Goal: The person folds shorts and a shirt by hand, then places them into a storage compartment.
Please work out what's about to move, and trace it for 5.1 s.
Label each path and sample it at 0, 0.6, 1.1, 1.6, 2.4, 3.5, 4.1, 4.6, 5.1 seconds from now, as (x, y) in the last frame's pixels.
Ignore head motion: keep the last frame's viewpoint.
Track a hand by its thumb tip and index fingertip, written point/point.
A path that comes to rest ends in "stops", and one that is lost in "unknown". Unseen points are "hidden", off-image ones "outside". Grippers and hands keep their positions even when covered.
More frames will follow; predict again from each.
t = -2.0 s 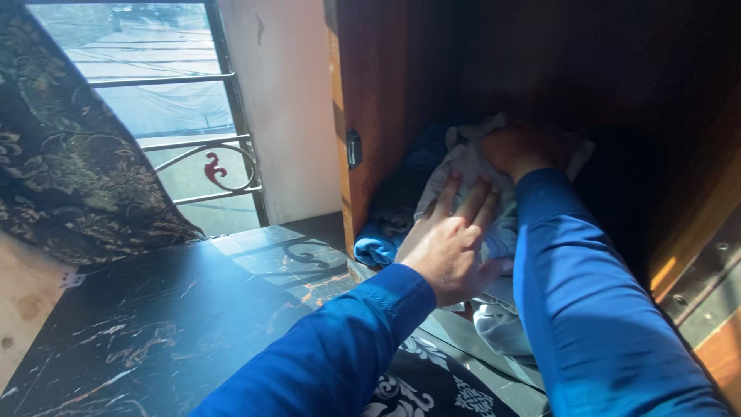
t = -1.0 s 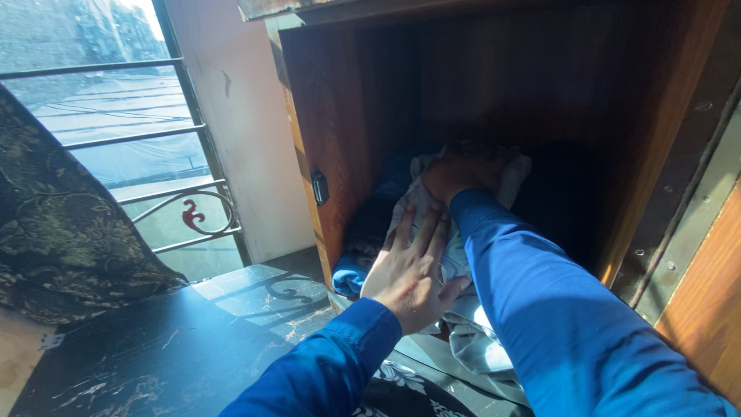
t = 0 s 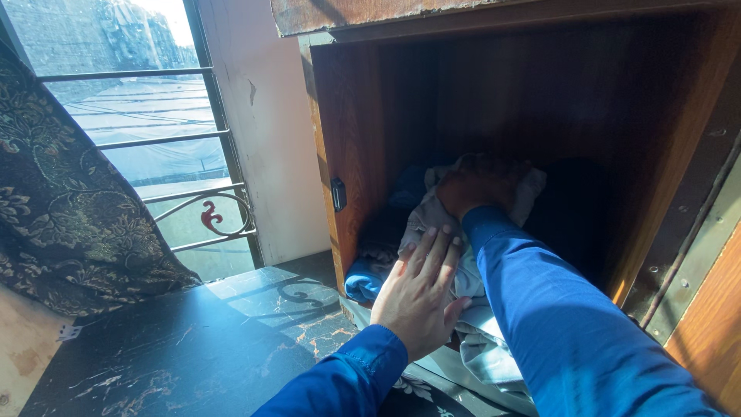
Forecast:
grey cargo shorts: (454, 228) (455, 228) (456, 227) (457, 229) (460, 228) (462, 226) (473, 215) stops
left hand: (468, 299)/(452, 243) (468, 302)/(451, 244) (465, 305)/(450, 247) (464, 307)/(451, 248) (461, 310)/(454, 250) (465, 306)/(461, 240) (464, 307)/(467, 239) (474, 304)/(460, 250) (444, 297)/(433, 247)
right hand: (446, 180)/(468, 160) (445, 179)/(468, 156) (442, 176)/(468, 157) (444, 178)/(471, 154) (442, 177)/(463, 163) (465, 153)/(497, 123) (498, 180)/(531, 157) (502, 174)/(556, 149) (518, 168)/(573, 150)

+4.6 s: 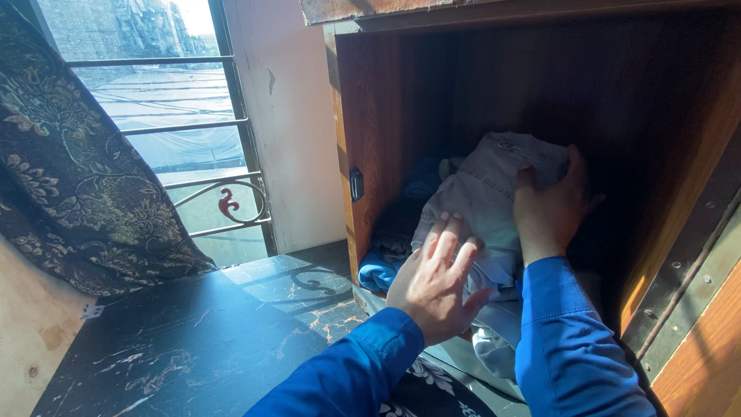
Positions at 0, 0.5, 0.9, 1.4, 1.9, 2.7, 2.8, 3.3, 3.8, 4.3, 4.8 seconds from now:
grey cargo shorts: (492, 203) (492, 205) (494, 204) (491, 199) (458, 185) (236, 225) (215, 231) (162, 256) (214, 274) (218, 295) (204, 312)
left hand: (488, 293)/(477, 240) (459, 285)/(450, 236) (453, 291)/(450, 242) (445, 280)/(415, 251) (396, 222)/(389, 215) (157, 231)/(158, 206) (131, 238)/(128, 208) (105, 277)/(84, 259) (122, 291)/(175, 288) (128, 297)/(137, 270) (107, 312)/(108, 276)
right hand: (520, 167)/(576, 144) (537, 161)/(593, 145) (526, 152)/(571, 151) (522, 155)/(582, 145) (505, 141)/(498, 125) (309, 201)/(304, 211) (295, 185)/(282, 216) (204, 205)/(209, 223) (257, 242)/(253, 231) (269, 245)/(248, 230) (251, 259)/(239, 242)

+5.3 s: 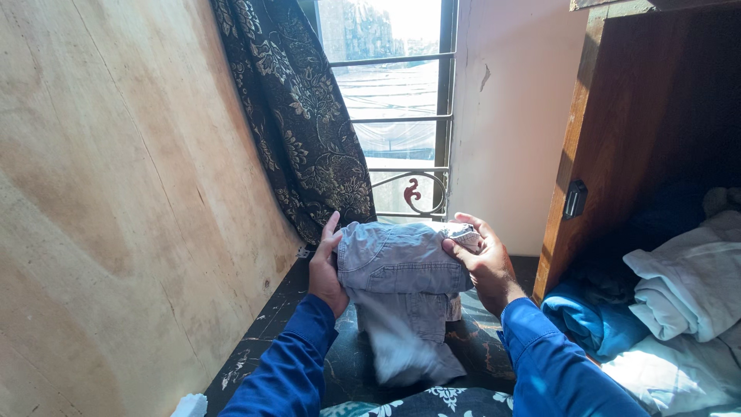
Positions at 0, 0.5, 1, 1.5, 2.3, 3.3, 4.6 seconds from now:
grey cargo shorts: (405, 287) (397, 299) (390, 307) (397, 302) (402, 307) (395, 308) (383, 281)
left hand: (336, 235)/(339, 211) (315, 237)/(346, 219) (334, 246)/(355, 243) (330, 236)/(354, 236) (343, 262)/(351, 243) (360, 246)/(359, 229) (338, 198)/(319, 201)
right hand: (447, 243)/(453, 215) (446, 238)/(435, 249) (440, 275)/(431, 225) (452, 235)/(446, 241) (447, 238)/(448, 247) (453, 213)/(430, 217) (432, 217)/(422, 221)

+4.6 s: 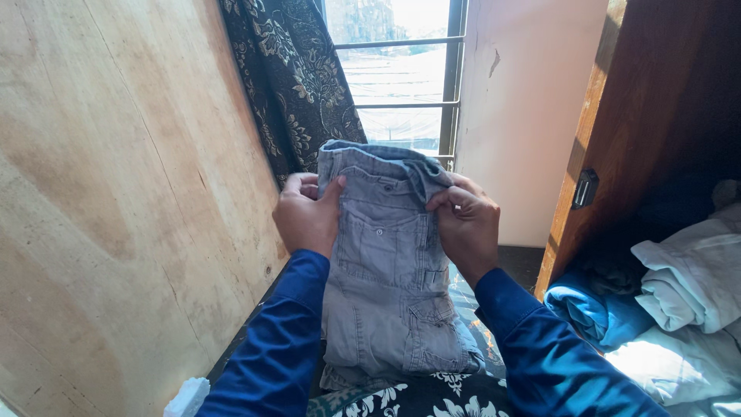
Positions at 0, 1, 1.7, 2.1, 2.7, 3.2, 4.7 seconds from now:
grey cargo shorts: (388, 266) (390, 297) (397, 282) stops
left hand: (342, 182)/(321, 184) (368, 308)/(339, 260) (338, 297)/(318, 277) (398, 319)/(396, 288) (399, 314)/(396, 283) (400, 312)/(397, 284) (399, 307)/(391, 273)
right hand: (438, 203)/(427, 207) (414, 309)/(428, 310) (429, 343)/(462, 326) (393, 341)/(404, 300) (398, 322)/(408, 286) (397, 321)/(415, 281) (401, 320)/(413, 280)

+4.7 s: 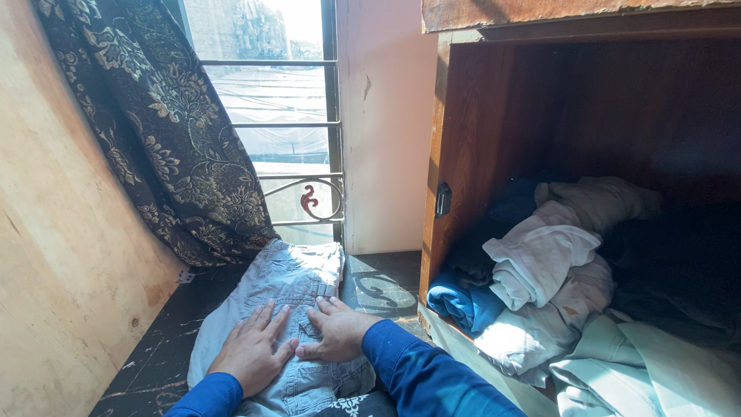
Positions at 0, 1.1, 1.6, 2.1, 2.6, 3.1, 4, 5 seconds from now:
white shirt: (541, 255) (541, 255) (541, 255) (553, 240) (526, 253) (524, 239) (323, 228) (283, 297)
left hand: (295, 341)/(286, 305) (402, 304)/(414, 254) (477, 295)/(482, 267) (520, 309)/(498, 232) (520, 306)/(501, 254) (511, 291)/(521, 245) (283, 221)/(288, 194) (222, 255)/(240, 229)
right hand: (297, 356)/(311, 308) (404, 292)/(412, 277) (474, 297)/(476, 263) (510, 257)/(547, 220) (563, 236)/(564, 214) (554, 203)/(549, 192) (344, 265)/(362, 255) (335, 211)/(330, 239)

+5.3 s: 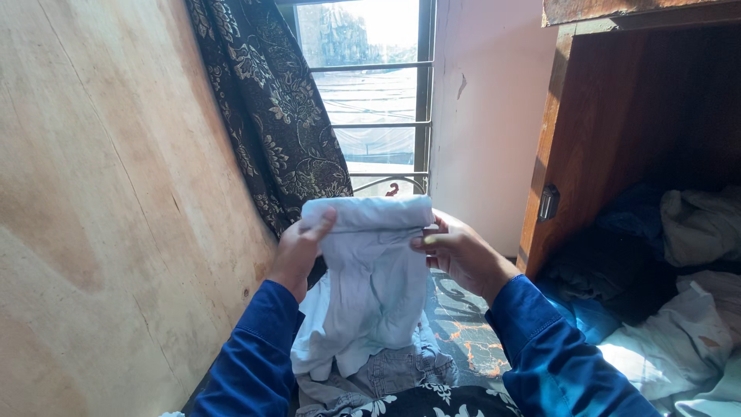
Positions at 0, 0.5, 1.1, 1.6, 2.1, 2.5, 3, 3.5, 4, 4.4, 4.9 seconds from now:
white shirt: (367, 278) (371, 279) (378, 269) (380, 278) (384, 265) (389, 269) (381, 263) (379, 265) (379, 265) (376, 264) (378, 291)
left hand: (331, 214)/(336, 219) (339, 224)/(346, 215) (352, 235)/(341, 202) (338, 224)/(336, 202) (354, 231)/(368, 234) (347, 259)/(367, 229) (338, 226)/(342, 208) (344, 231)/(339, 204) (349, 237)/(336, 200) (348, 234)/(333, 200) (353, 252)/(345, 240)
right hand: (416, 233)/(400, 216) (407, 220)/(406, 215) (413, 220)/(411, 207) (431, 212)/(425, 216) (435, 198)/(422, 187) (442, 192)/(436, 183) (438, 193)/(435, 184) (425, 204)/(423, 197) (427, 208)/(436, 208) (424, 205)/(433, 205) (418, 229)/(428, 228)

